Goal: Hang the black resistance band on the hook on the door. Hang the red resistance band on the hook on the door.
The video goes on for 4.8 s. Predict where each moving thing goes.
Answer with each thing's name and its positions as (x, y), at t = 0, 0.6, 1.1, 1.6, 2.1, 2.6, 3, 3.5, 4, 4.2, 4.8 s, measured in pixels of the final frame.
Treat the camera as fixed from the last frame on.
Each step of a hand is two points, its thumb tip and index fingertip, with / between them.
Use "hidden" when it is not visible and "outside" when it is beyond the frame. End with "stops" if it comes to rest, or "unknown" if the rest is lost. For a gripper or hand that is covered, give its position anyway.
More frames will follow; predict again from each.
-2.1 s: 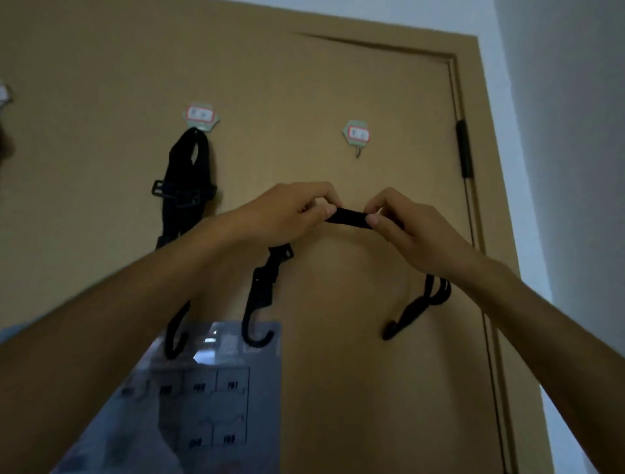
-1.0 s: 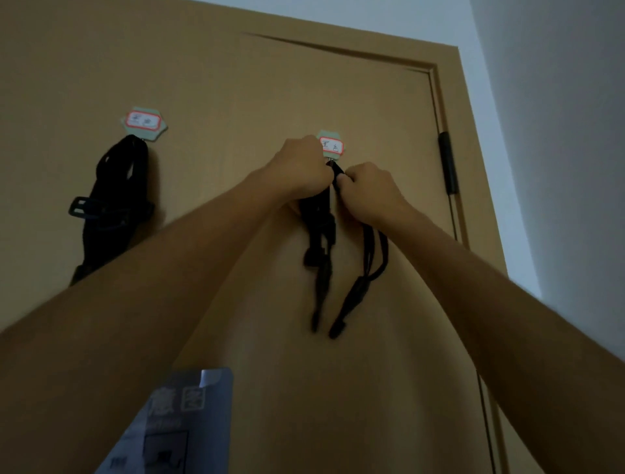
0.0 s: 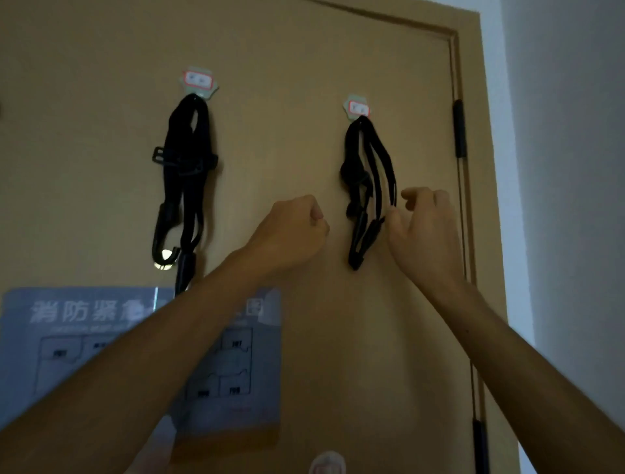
left hand: (321, 215)/(322, 218) outside unknown
right hand: (396, 203)/(407, 186) outside unknown

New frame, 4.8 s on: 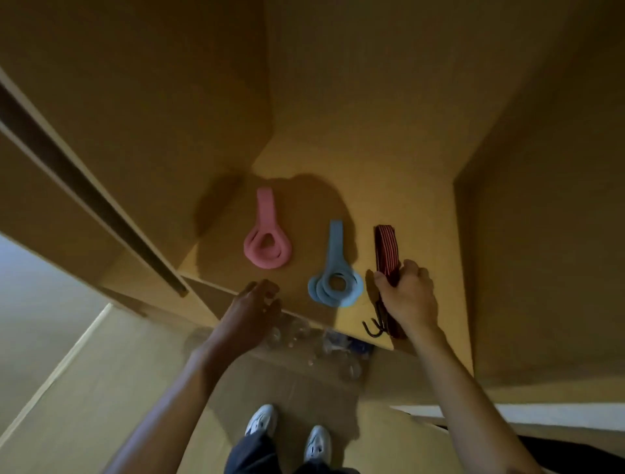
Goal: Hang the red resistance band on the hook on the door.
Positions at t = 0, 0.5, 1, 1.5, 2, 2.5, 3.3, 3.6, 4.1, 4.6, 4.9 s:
red striped resistance band: (389, 274) (386, 276) (423, 342) outside outside outside hidden hidden hidden hidden hidden
left hand: (276, 297)/(278, 285) (295, 275)/(298, 269) (327, 276)/(332, 279) (395, 464)/(398, 470) outside outside unknown
right hand: (378, 272)/(402, 267) (375, 280)/(388, 280) (405, 333)/(414, 336) outside outside outside unknown

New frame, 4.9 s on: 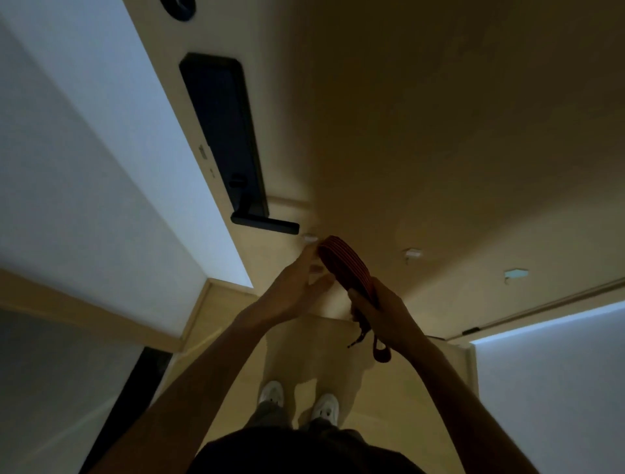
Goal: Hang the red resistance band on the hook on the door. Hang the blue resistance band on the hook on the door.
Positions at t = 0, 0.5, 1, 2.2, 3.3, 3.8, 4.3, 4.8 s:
red striped resistance band: (359, 285) (354, 202) (369, 57) outside (466, 53) (466, 53) hidden hidden
left hand: (333, 271)/(328, 238) (336, 182)/(342, 186) (350, 13)/outside outside (250, 285)/(250, 288) (232, 400)/(231, 403) outside outside
right hand: (351, 290)/(351, 290) (347, 203)/(344, 191) outside outside (319, 292)/(331, 275) (318, 363)/(321, 352) outside/(234, 459) outside

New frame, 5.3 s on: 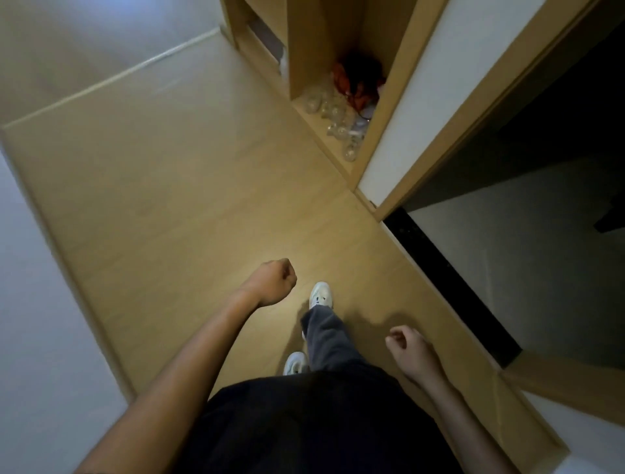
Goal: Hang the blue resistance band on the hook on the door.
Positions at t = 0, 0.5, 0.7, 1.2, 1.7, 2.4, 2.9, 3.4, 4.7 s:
blue resistance band: hidden outside outside outside outside outside outside (343, 4) (325, 340)
blue resistance band: hidden outside outside outside outside outside outside (346, 3) (325, 346)
left hand: (290, 274)/(291, 280) (234, 196)/(234, 202) (209, 163)/(210, 167) (191, 38)/(193, 46) outside outside outside outside (415, 252)/(410, 252)
right hand: (388, 338)/(391, 334) (320, 157)/(323, 158) (289, 110)/(293, 113) (285, 71)/(290, 77) outside outside outside outside (321, 330)/(319, 336)

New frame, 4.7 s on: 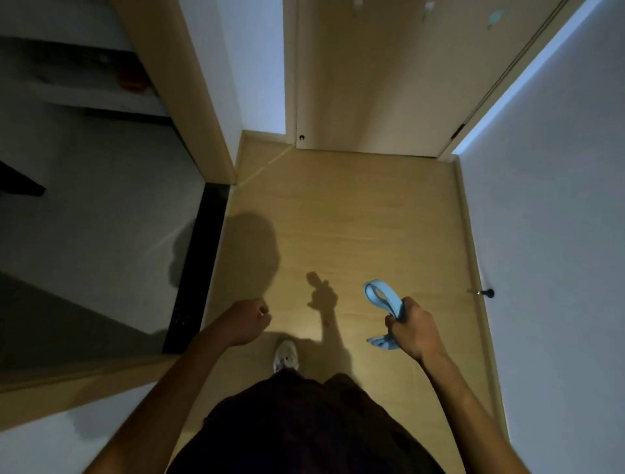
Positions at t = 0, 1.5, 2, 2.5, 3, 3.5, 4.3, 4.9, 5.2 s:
blue resistance band: (389, 308) (400, 84) outside outside outside outside outside outside outside
blue resistance band: (393, 304) (402, 78) outside outside outside outside outside outside outside
left hand: (269, 312)/(267, 314) (334, 35)/(333, 43) outside outside outside outside outside outside outside
right hand: (392, 317)/(398, 315) (399, 80)/(404, 77) outside outside outside outside outside outside outside

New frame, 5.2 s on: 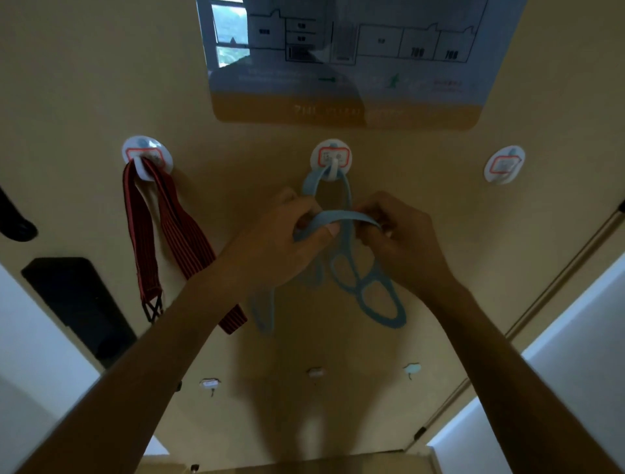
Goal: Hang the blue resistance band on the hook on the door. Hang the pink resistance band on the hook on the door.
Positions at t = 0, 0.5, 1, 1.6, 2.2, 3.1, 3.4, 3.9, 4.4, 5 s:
blue resistance band: (339, 216) (402, 226) (521, 161) (497, 210) (490, 226) hidden hidden hidden hidden hidden
left hand: (336, 223)/(325, 229) (412, 238)/(401, 234) (521, 148)/(514, 153) (508, 187)/(496, 185) (460, 269)/(461, 273) outside outside unknown
right hand: (361, 221)/(351, 217) (436, 219)/(418, 225) (543, 160)/(543, 145) (515, 186)/(521, 192) (502, 287)/(498, 282) outside outside unknown

